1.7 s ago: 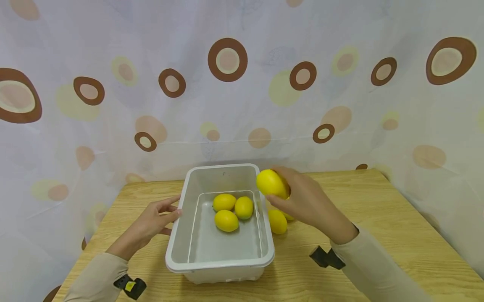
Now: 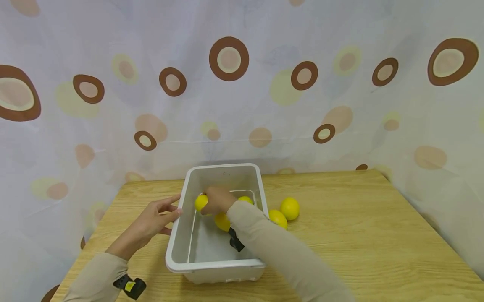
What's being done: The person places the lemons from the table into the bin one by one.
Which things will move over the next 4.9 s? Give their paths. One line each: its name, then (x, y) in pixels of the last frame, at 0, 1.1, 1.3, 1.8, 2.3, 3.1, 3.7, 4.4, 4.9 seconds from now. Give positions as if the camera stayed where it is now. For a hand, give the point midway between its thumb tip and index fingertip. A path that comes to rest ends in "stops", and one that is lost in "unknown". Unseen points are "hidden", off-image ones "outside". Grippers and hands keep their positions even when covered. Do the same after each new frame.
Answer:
yellow lemon: (203, 203) (205, 216) stops
right hand: (211, 203) (211, 209) (212, 210) (211, 209) (203, 203) (211, 175) (245, 169) (281, 185) (279, 211)

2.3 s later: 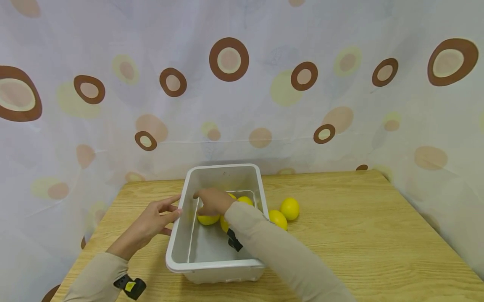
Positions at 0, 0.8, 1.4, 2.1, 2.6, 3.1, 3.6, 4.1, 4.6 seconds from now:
right hand: (203, 203) (211, 176) (245, 169) (281, 185) (279, 211) (275, 217) (273, 218) (274, 218) (289, 217)

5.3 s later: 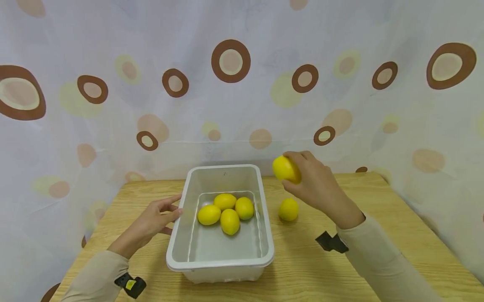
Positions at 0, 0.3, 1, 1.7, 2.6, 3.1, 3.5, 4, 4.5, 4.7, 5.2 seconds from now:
yellow lemon: (286, 169) (257, 160) (208, 193) (203, 223) (211, 236) (210, 238) stops
right hand: (286, 168) (259, 159) (215, 190) (208, 220) (209, 226) (209, 226) (207, 227) (203, 207) (240, 182) (261, 179) (288, 194)

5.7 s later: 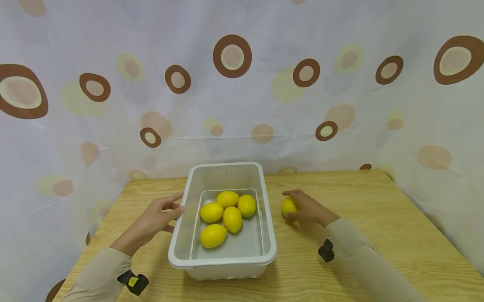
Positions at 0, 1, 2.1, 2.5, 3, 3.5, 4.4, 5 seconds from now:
yellow lemon: (212, 212) (212, 212) (212, 212) (212, 212) (212, 212) (212, 212) (211, 227) (211, 230)
yellow lemon: (213, 236) (213, 236) (213, 236) (213, 236) (213, 236) (213, 236) (210, 249) (210, 251)
yellow lemon: (290, 207) (294, 207) (237, 170) (213, 186) (208, 194) (208, 191) (208, 207) (211, 211)
right hand: (288, 202) (293, 203) (236, 171) (216, 188) (212, 193) (212, 189) (215, 197) (214, 200)

